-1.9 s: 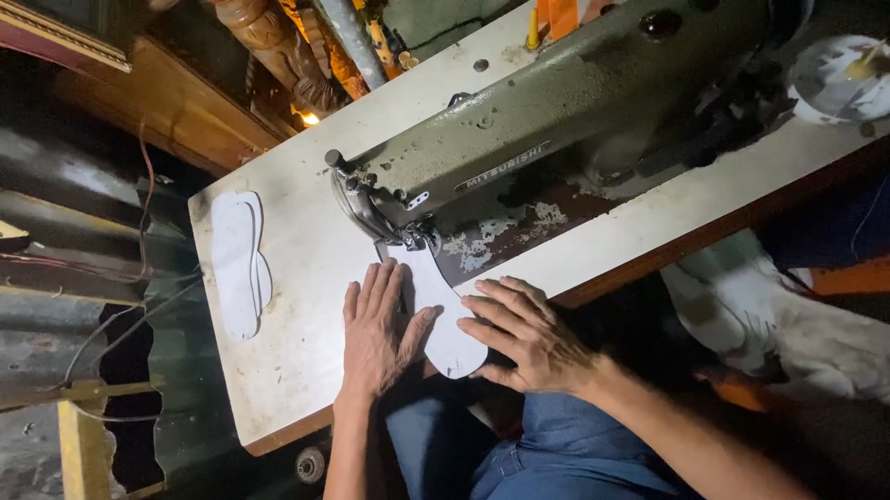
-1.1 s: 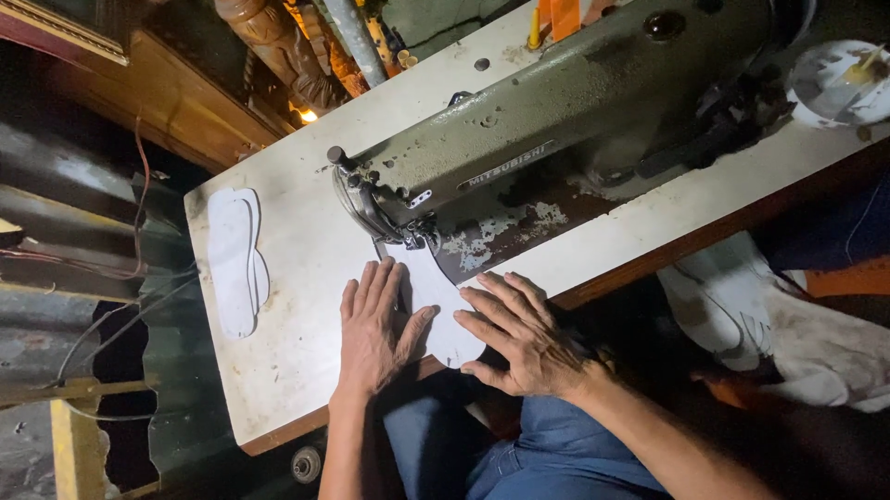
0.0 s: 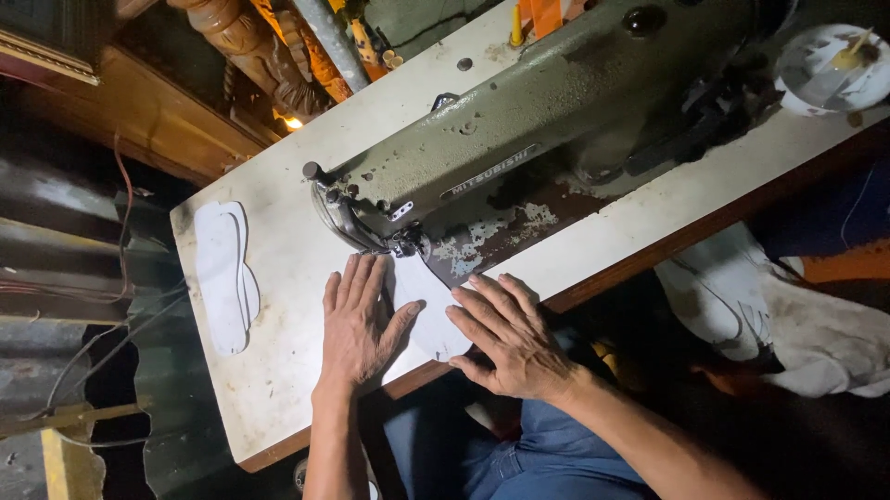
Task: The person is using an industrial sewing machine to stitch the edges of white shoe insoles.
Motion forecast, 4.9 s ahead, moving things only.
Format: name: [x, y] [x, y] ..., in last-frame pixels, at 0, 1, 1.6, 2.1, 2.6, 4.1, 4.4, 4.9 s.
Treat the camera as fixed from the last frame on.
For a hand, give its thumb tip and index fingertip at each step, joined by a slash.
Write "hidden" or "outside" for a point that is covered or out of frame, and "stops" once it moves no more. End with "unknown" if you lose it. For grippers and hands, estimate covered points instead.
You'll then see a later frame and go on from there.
white shoe insole: [423, 296] [418, 285] [411, 280] [409, 277] [404, 272] [387, 286] [403, 302] [423, 300]
left hand: [423, 304]/[382, 261] [424, 305]/[386, 261] [423, 307]/[387, 262] [419, 306]/[385, 264] [397, 287]/[376, 257] [408, 356]/[373, 319] [435, 378]/[403, 345] [450, 368]/[442, 344]
right hand: [450, 358]/[445, 308] [435, 337]/[440, 297] [421, 326]/[434, 289] [408, 315]/[425, 277] [419, 297]/[430, 266] [422, 297]/[427, 253] [426, 293]/[425, 259] [436, 285]/[429, 256]

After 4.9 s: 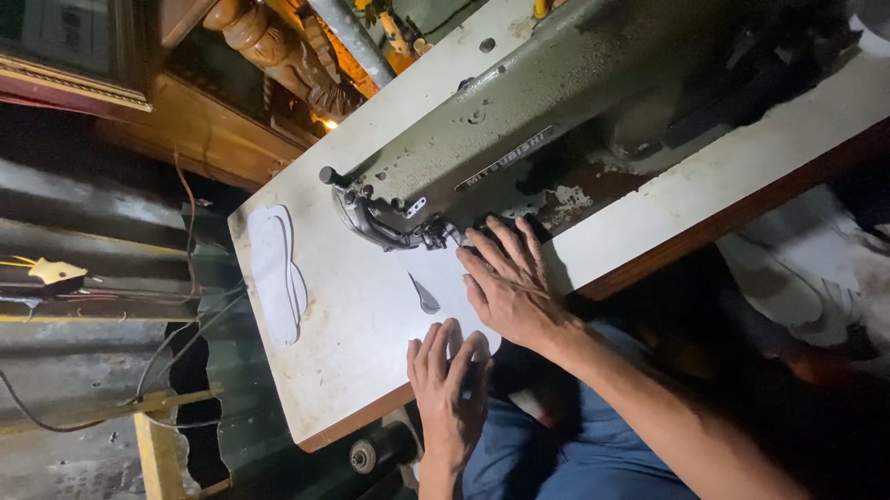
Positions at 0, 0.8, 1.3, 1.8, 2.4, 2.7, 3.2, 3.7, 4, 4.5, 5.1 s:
white shoe insole: [455, 294] [449, 281] [450, 277] [448, 272] [444, 262] [441, 259] [438, 255] [437, 245] [413, 247] [419, 277] [457, 281]
left hand: [485, 361]/[476, 337] [475, 336]/[450, 306] [477, 320]/[414, 262] [466, 311]/[413, 249] [464, 291]/[411, 227] [464, 282]/[409, 221] [454, 276]/[409, 222] [448, 266]/[404, 222] [437, 281]/[389, 249] [462, 342]/[421, 304] [535, 360]/[484, 295]
right hand: [467, 278]/[459, 250] [468, 275]/[462, 249] [466, 275]/[462, 252] [465, 273]/[461, 251] [464, 270]/[462, 249] [465, 270]/[462, 247] [464, 271]/[459, 246] [465, 272]/[458, 245] [466, 273]/[460, 248] [468, 274]/[463, 246] [480, 265]/[467, 248]

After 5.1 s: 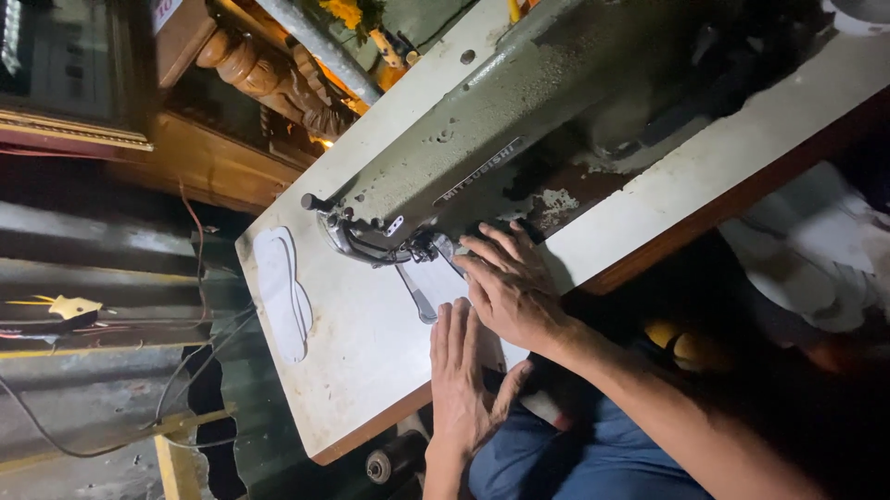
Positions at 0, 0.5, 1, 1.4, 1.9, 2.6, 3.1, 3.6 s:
white shoe insole: [448, 292] [449, 292] [448, 289] [449, 287] [449, 282] [449, 282] [449, 275] [445, 267]
left hand: [528, 365]/[475, 304] [517, 359]/[467, 300] [508, 350]/[458, 297] [499, 342]/[452, 287] [485, 335]/[445, 279] [482, 319]/[410, 271] [475, 307]/[398, 260] [461, 300]/[395, 250]

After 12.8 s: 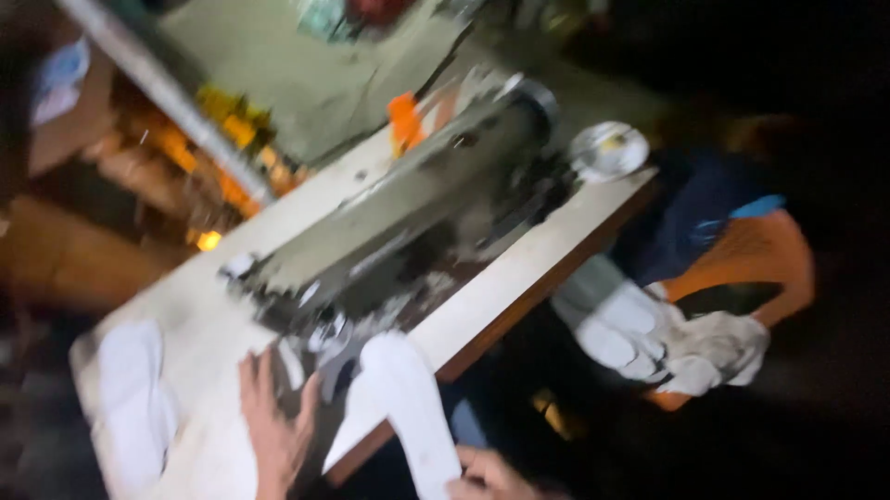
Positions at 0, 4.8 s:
right hand: [457, 484]/[449, 447] [528, 60]/[536, 68]

